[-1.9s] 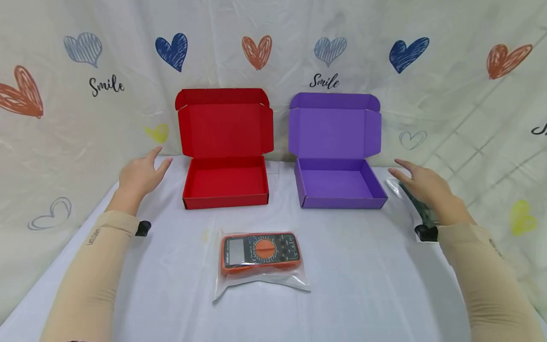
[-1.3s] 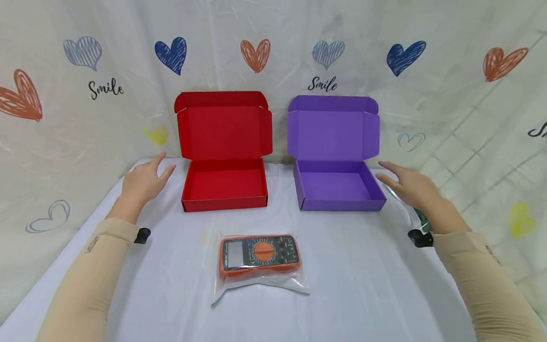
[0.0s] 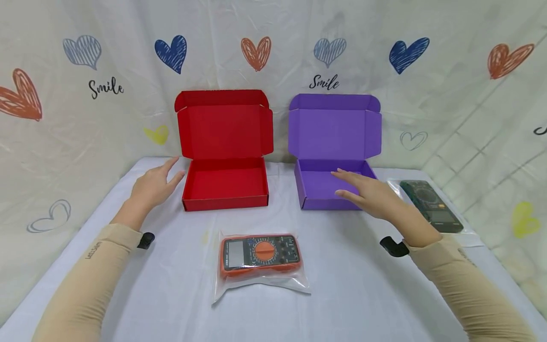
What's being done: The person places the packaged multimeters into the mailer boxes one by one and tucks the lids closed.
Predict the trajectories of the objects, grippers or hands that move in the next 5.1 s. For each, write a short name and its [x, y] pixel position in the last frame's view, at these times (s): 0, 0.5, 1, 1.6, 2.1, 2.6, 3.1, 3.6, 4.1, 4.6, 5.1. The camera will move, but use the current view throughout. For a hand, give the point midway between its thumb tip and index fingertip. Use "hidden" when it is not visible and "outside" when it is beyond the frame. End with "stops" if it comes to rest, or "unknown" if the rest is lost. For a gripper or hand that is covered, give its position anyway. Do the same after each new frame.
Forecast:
orange multimeter in clear bag: [261, 259] [261, 259] [261, 259] [261, 259] [261, 259] [260, 259] [260, 258] [260, 258] [260, 253] [262, 241] [259, 220]
left hand: [188, 164] [190, 169] [194, 175] [196, 181] [197, 185] stops
right hand: [343, 184] [321, 193] [297, 210] [271, 240] [258, 254] [255, 261] [255, 261] [254, 262] [256, 257] [258, 243] [256, 225]

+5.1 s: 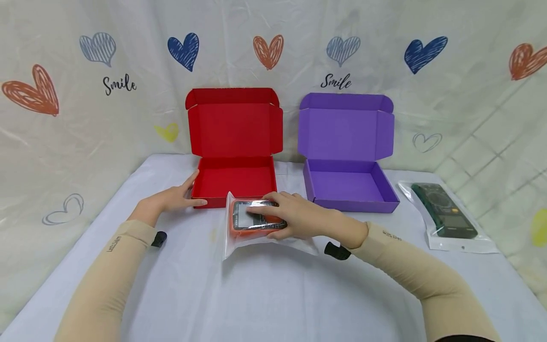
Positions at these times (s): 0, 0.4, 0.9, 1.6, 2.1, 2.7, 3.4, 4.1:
orange multimeter in clear bag: [268, 219] [262, 207] [252, 195] [241, 184] [237, 177] [237, 173] [238, 170] [239, 177]
right hand: [265, 225] [261, 213] [250, 199] [240, 185] [237, 178] [234, 174] [237, 170] [238, 179]

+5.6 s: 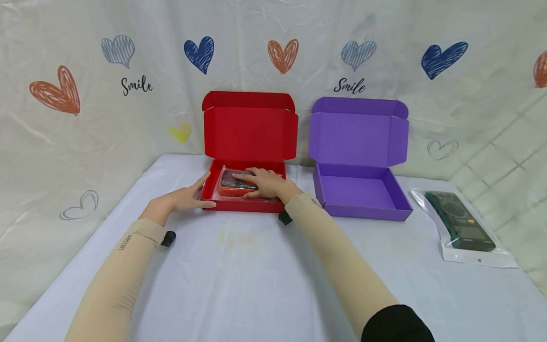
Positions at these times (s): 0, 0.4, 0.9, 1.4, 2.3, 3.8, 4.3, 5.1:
right hand: [246, 187] [246, 187] [250, 188] [255, 190] [282, 154] [304, 136] [302, 135] [298, 138]

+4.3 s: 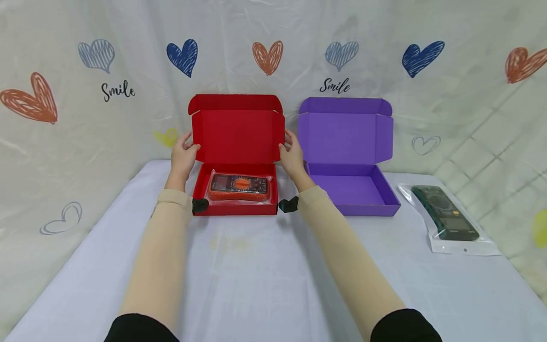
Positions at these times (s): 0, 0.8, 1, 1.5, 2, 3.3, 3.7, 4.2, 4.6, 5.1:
right hand: [290, 136] [286, 138] [286, 138] [288, 134] [284, 135] [282, 138] [283, 141] [283, 143] [283, 144] [281, 152]

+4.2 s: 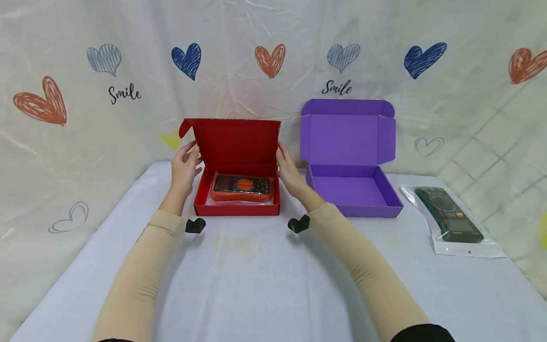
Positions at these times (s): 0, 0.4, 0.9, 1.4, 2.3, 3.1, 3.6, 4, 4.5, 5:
red mailer box: [238, 170] [237, 171] [237, 171] [236, 173] [236, 177] [236, 178] [237, 179] [237, 182] stops
left hand: [202, 143] [201, 145] [201, 147] [199, 151] [188, 144] [195, 143] [197, 150] [197, 155] [198, 161] [197, 169]
right hand: [285, 144] [285, 146] [283, 153] [286, 153] [287, 147] [285, 150] [286, 155] [288, 166] [288, 169] [288, 176]

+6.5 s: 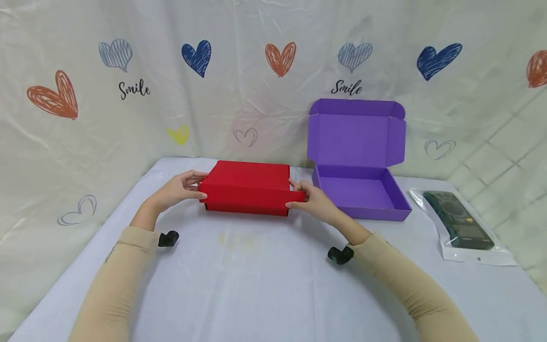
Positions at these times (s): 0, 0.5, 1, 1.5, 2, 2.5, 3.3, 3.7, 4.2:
left hand: [213, 185] [217, 189] [219, 190] [223, 192] [223, 195] stops
right hand: [298, 201] [300, 206] [295, 202] [298, 213] [299, 209] [305, 204] [299, 210] stops

